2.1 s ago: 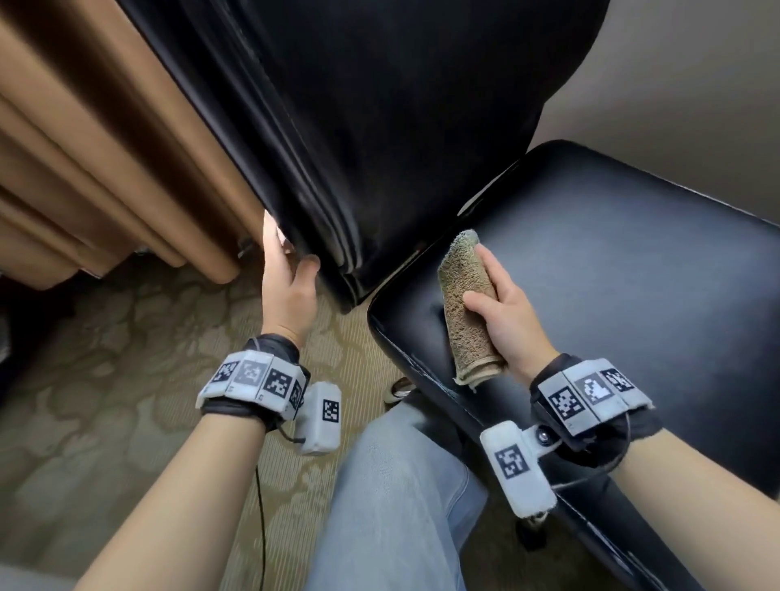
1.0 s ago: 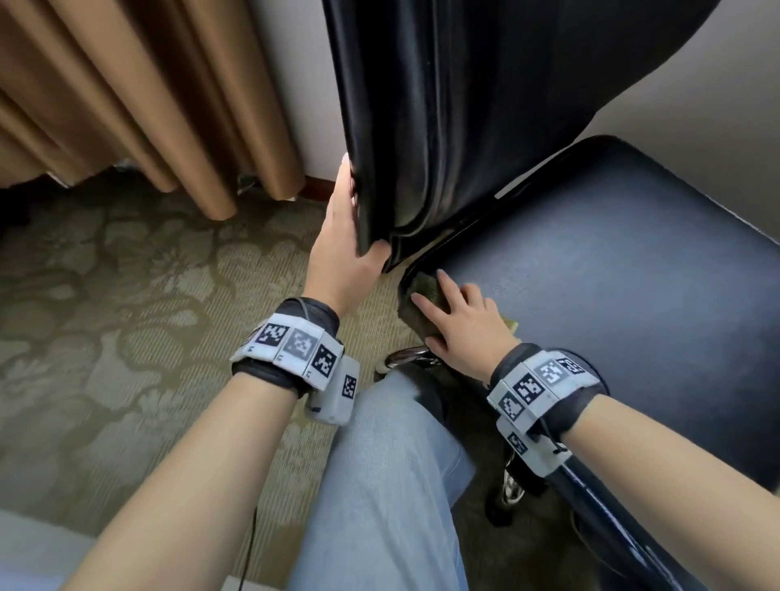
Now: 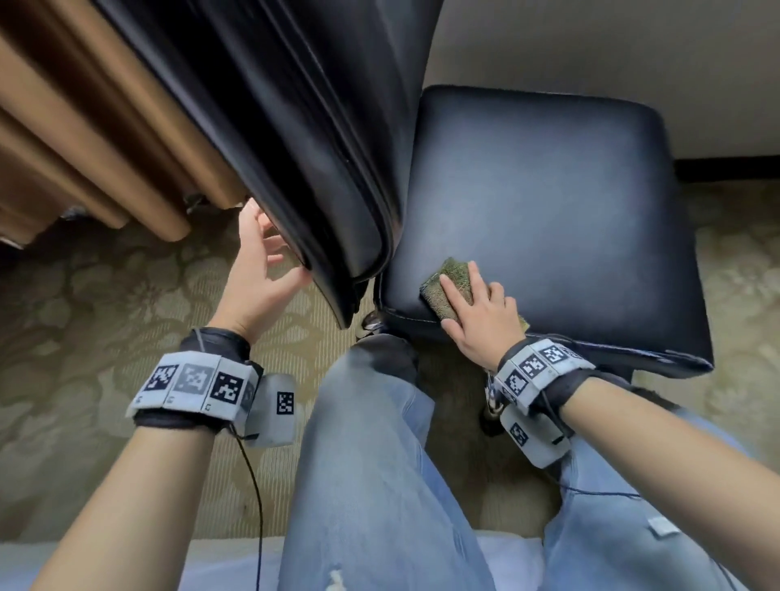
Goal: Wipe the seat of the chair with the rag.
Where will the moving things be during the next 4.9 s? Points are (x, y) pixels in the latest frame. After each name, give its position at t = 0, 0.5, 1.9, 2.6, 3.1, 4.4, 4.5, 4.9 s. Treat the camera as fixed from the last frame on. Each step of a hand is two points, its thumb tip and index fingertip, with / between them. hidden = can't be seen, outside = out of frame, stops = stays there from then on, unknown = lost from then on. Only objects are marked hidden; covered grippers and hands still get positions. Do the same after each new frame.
olive green rag: (451, 291) (433, 299) (464, 327) (464, 291) (452, 300) (434, 308) (425, 306) (418, 305)
black leather swivel chair: (506, 207) (533, 218) (563, 235) (549, 212) (541, 215) (521, 210) stops
left hand: (318, 261)/(282, 202) (365, 285)/(331, 238) (420, 344)/(428, 309) (504, 309)/(479, 272) (485, 317)/(465, 280) (471, 306)/(429, 289) (450, 309)/(414, 290) (446, 310)/(417, 285)
right hand: (440, 314)/(443, 270) (419, 329)/(411, 285) (475, 325)/(457, 293) (578, 294)/(588, 257) (575, 299)/(574, 264) stops

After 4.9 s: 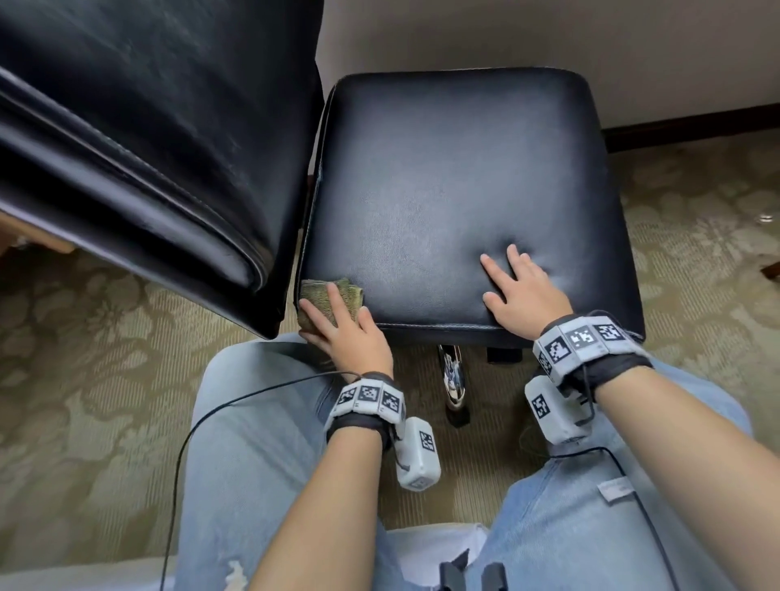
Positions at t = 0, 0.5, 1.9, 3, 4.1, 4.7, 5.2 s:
olive green rag: (331, 305) (386, 316) (381, 316) (390, 310) (335, 282) (379, 318) (345, 299)
left hand: (361, 308)/(331, 285) (407, 316)/(378, 289) (401, 315)/(374, 289) (408, 313)/(385, 284) (345, 282)/(322, 254) (394, 326)/(363, 294) (360, 305)/(330, 277)
right hand: (487, 288)/(484, 251) (486, 291)/(486, 250) (518, 278)/(502, 240) (503, 318)/(496, 263) (461, 326)/(469, 271) (446, 327)/(454, 275) (464, 326)/(454, 279)

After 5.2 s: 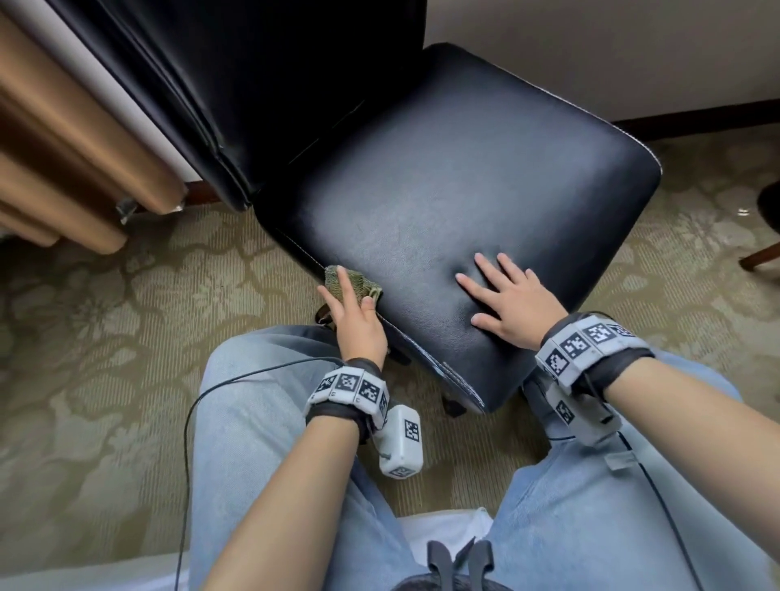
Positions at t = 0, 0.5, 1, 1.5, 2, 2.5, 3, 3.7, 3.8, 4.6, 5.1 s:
olive green rag: (350, 289) (399, 331) (348, 292) (371, 326) (348, 298) (326, 266) (348, 310) (347, 320) (342, 305) (346, 333) (375, 367)
black leather swivel chair: (429, 193) (432, 192) (435, 188) (435, 185) (434, 178) (425, 155) (423, 159) stops
left hand: (365, 295)/(335, 267) (417, 342)/(386, 306) (359, 295)/(331, 265) (386, 334)/(357, 298) (362, 307)/(336, 270) (340, 274)/(316, 238) (360, 320)/(333, 283) (358, 330)/(327, 297) (352, 315)/(326, 281) (356, 341)/(321, 325) (368, 369)/(345, 366)
right hand: (469, 314)/(458, 269) (458, 315)/(451, 269) (442, 316)/(437, 271) (434, 314)/(431, 271) (412, 301)/(413, 259) (390, 273)/(394, 233) (394, 274)/(397, 236) (398, 279)/(400, 240) stops

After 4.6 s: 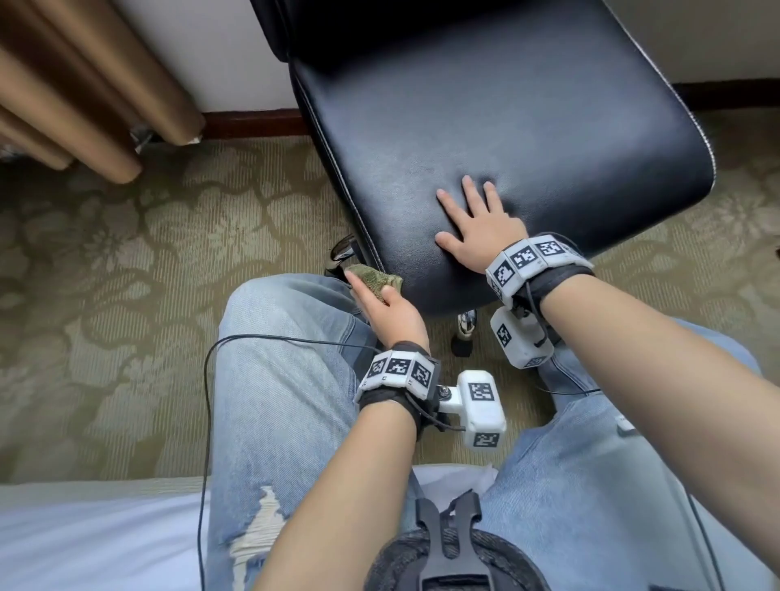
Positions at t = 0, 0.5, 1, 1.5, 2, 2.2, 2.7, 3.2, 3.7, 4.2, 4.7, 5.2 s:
olive green rag: (374, 281) (401, 320) (390, 301) (386, 303) (376, 260) (376, 253) (355, 173) (338, 144) (348, 146) (503, 67) (688, 78) outside
black leather swivel chair: (478, 107) (478, 107) (478, 107) (478, 107) (478, 107) (478, 107) (479, 103) (477, 109) (475, 112) (457, 111) stops
left hand: (385, 290)/(349, 271) (395, 320)/(369, 315) (392, 300)/(360, 291) (376, 306)/(356, 294) (391, 261)/(357, 248) (376, 253)/(355, 234) (324, 156)/(316, 142) (357, 132)/(318, 141) (320, 127)/(315, 94) (505, 50)/(488, 24) (683, 80)/(637, 14) (754, 161)/(768, 141)
right hand: (437, 230)/(440, 187) (437, 230)/(440, 186) (439, 232)/(440, 188) (440, 231)/(441, 188) (446, 232)/(443, 188) (461, 226)/(448, 189) (474, 154)/(463, 132) (498, 155)/(506, 120) (487, 153)/(493, 129) outside/(526, 25) (715, 67)/(704, 7) outside

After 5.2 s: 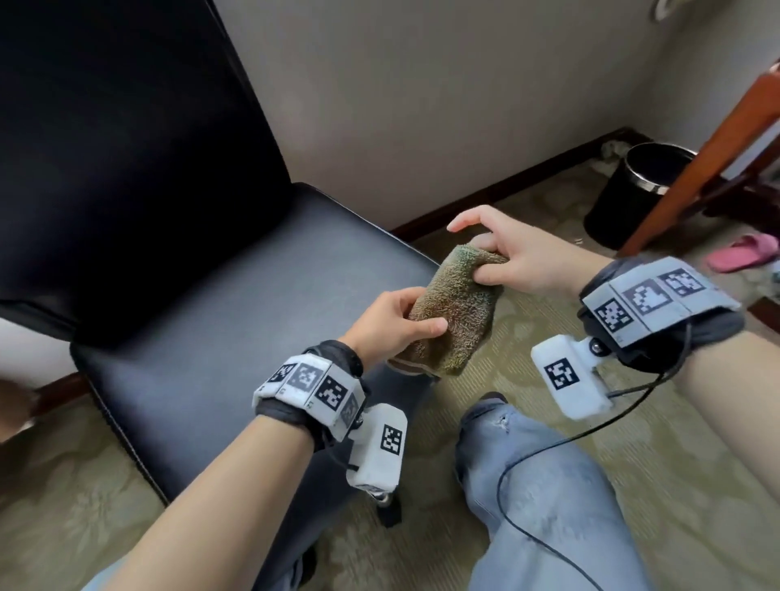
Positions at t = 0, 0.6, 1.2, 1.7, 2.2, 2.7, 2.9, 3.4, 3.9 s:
olive green rag: (453, 311) (511, 309) (479, 311) (464, 330) (415, 385) (410, 382) (413, 403) (415, 420) (419, 427)
black leather swivel chair: (244, 329) (244, 329) (270, 304) (265, 303) (227, 318) (216, 326) stops
left hand: (447, 325)/(450, 304) (431, 286)/(428, 276) (453, 268)/(447, 252) (442, 285)/(423, 276) (395, 321)/(388, 312) (373, 365)/(342, 306) stops
right hand: (473, 279)/(447, 234) (515, 301)/(500, 293) (472, 281)/(459, 285) (454, 295)/(462, 290) (409, 349)/(426, 341) (402, 368)/(419, 339) (411, 381)/(427, 356) (422, 385)/(434, 368) (423, 395)/(429, 372)

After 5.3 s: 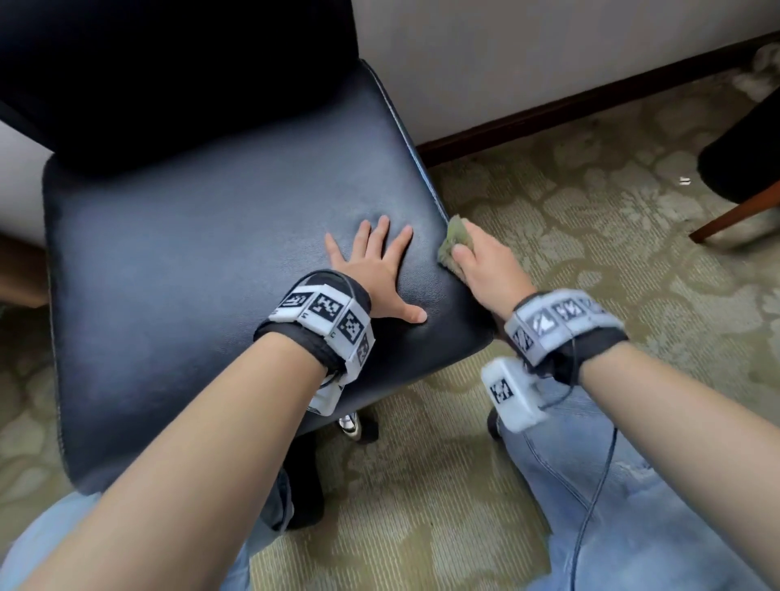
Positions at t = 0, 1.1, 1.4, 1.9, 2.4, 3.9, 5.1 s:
olive green rag: (455, 246) (439, 218) (438, 242) (395, 356) (387, 352) (390, 289) (373, 252)
black leather swivel chair: (244, 225) (234, 223) (222, 229) (173, 281) (158, 285) (163, 277) (172, 259)
left hand: (426, 317)/(408, 224) (413, 341)/(407, 245) (402, 355)/(399, 258) (325, 463)/(334, 345) (337, 362)/(326, 288) (344, 358)/(329, 284) (347, 301)/(320, 228)
right hand: (455, 246)/(457, 219) (421, 216)/(430, 200) (418, 247)/(422, 243) (367, 348)/(381, 323) (370, 348)/(399, 305) (381, 281)/(402, 270) (358, 265)/(360, 229)

